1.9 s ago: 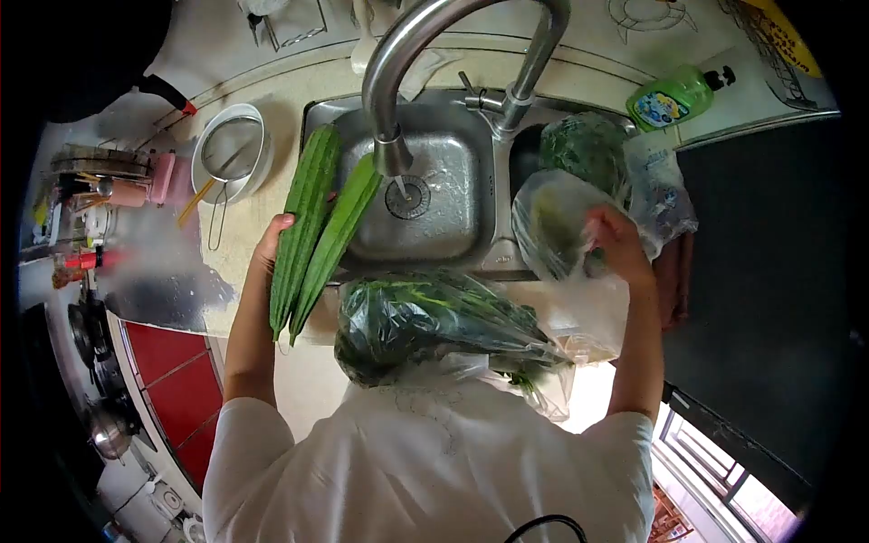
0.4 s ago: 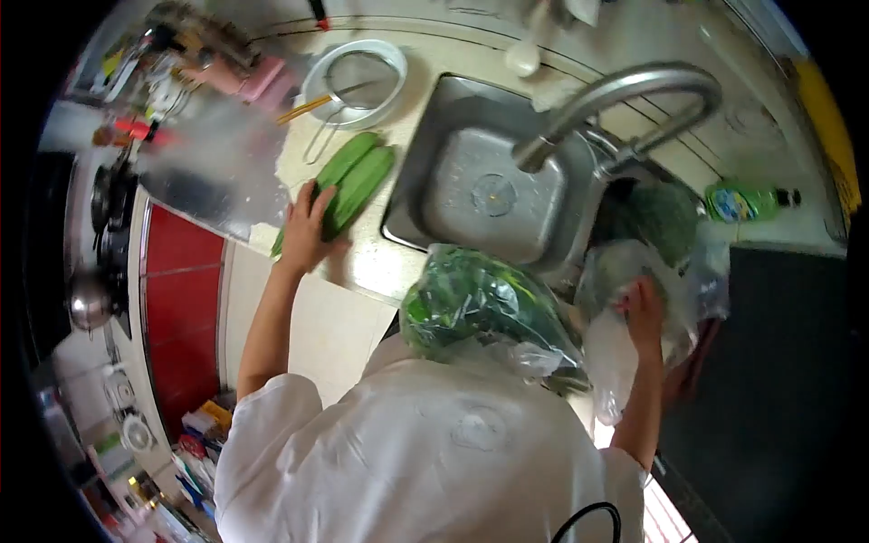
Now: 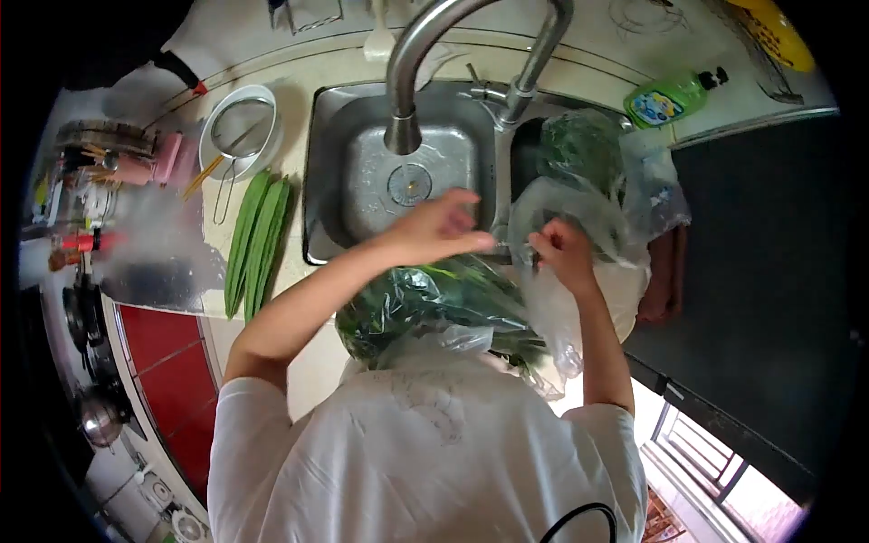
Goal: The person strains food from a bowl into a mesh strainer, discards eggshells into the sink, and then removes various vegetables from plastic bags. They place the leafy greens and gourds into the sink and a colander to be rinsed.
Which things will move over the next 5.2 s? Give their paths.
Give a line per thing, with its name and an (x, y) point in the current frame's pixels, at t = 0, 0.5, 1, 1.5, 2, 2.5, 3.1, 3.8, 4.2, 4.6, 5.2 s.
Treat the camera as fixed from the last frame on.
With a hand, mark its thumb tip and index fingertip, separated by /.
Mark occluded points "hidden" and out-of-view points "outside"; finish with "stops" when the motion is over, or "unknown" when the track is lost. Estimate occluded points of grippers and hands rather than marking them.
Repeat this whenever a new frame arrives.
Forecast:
translucent white plastic bag: (568, 265) (581, 269) (574, 251) (514, 275) (516, 303) (643, 267) (543, 265) (552, 279) (529, 316) (525, 329) (508, 346)
clear packet of yellow-green pickled vegetables: hidden (567, 265) (565, 195) (478, 192) (436, 190) stops
clear plastic bag with blue print: (654, 187) (654, 187) (654, 187) (654, 187) (654, 187) (654, 187) (622, 192) (625, 179) (637, 205) (693, 331) (607, 347)
left hand: (481, 243)/(474, 206) (527, 198)/(528, 190) (532, 280)/(538, 268) (537, 296)/(545, 275) (508, 219)/(516, 219) (537, 239)/(538, 213) (569, 170)/(555, 157) (584, 244)/(605, 232) (590, 268)/(603, 251) (593, 308)/(627, 304) (591, 331)/(601, 321)
right hand: (532, 238)/(542, 245) (623, 274)/(641, 285) (662, 166)/(668, 179) (488, 134)/(492, 141) (535, 309)/(570, 249) (698, 265)/(708, 255) (605, 268)/(610, 259) (582, 249)/(595, 226) (644, 238)/(673, 205) (697, 346)/(722, 343) (609, 362)/(616, 369)

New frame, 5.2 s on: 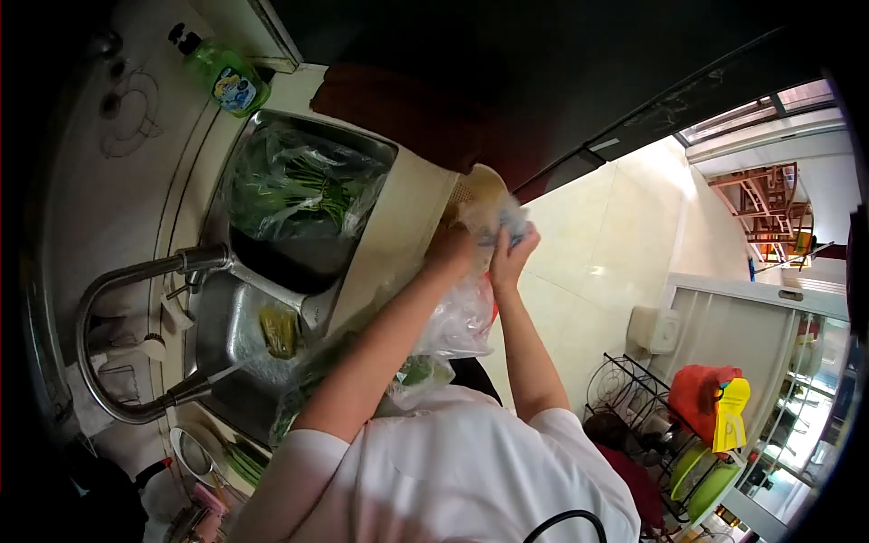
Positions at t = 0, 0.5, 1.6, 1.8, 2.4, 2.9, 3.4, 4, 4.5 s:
translucent white plastic bag: (455, 319) (457, 317) (422, 120) (398, 122) stops
large clear bag of leafy greens: (367, 373) (367, 373) (367, 373) (367, 373) (367, 373) (367, 373) (350, 400) (348, 391) (352, 384)
green-tinted bag of leafy greens: (299, 183) (299, 183) (274, 192) (260, 208) (266, 221) (274, 215) (267, 242) stops
left hand: (464, 235)/(463, 213) (459, 223)/(453, 223) (272, 196)/(276, 189) (205, 223)/(198, 190) (221, 309)/(199, 256) (220, 279)/(196, 239) (233, 303)/(216, 276) (301, 417)/(278, 381) (310, 406)/(289, 366)
right hand: (508, 231)/(527, 221) (467, 247)/(463, 227) (398, 171)/(375, 127) (355, 212)/(323, 165) (300, 218)/(281, 177) (319, 218)/(292, 190) (358, 372)/(309, 351) (298, 367)/(283, 348) (390, 374)/(359, 367)

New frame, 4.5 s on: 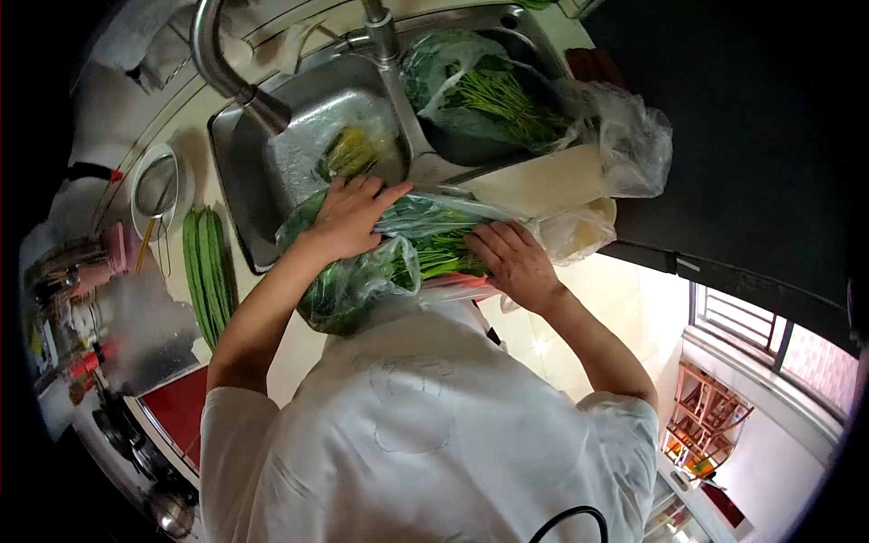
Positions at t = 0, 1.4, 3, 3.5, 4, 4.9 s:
large clear bag of leafy greens: (401, 251) (401, 247) (596, 192) (512, 112) (511, 104) (523, 100)
green-tinted bag of leafy greens: (482, 92) (482, 92) (469, 82) (455, 72) (487, 59) (473, 75)
left hand: (376, 235)/(410, 185) (343, 322)/(332, 257) (483, 118)/(478, 109) (455, 83)/(460, 43) (469, 97)/(481, 52) (523, 98)/(500, 84)
right hand: (491, 269)/(476, 242) (545, 251)/(511, 187) (643, 193)/(628, 182) (498, 55)/(505, 60) (447, 79)/(441, 68) (564, 116)/(567, 119)

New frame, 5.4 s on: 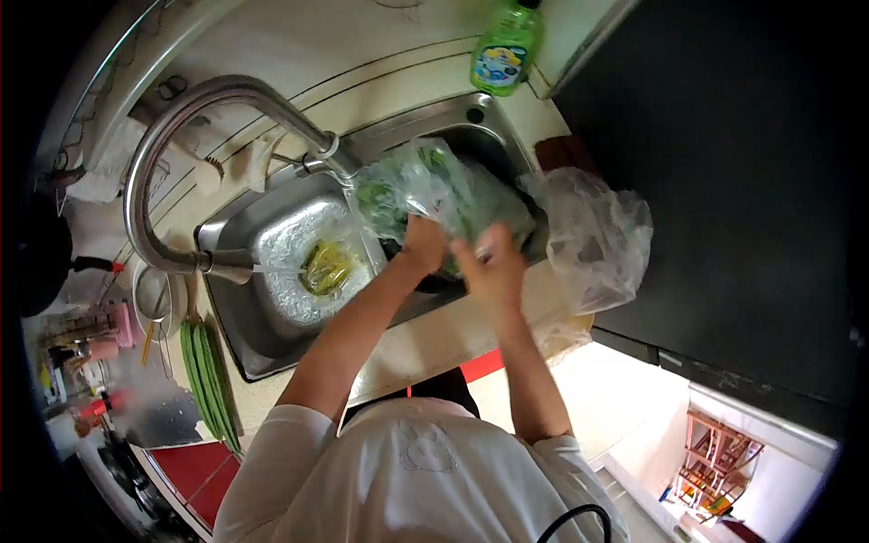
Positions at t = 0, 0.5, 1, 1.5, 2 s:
green-tinted bag of leafy greens: (437, 201) (423, 213) (421, 215) (367, 337) (381, 445)
left hand: (454, 232)/(452, 208) (428, 279)/(427, 255) (306, 162)/(273, 156) (377, 336)/(300, 258) (441, 473)/(443, 476)
right hand: (456, 242)/(479, 245) (415, 242)/(442, 234) (446, 220)/(459, 225) (476, 394)/(498, 376) (477, 518)/(497, 518)

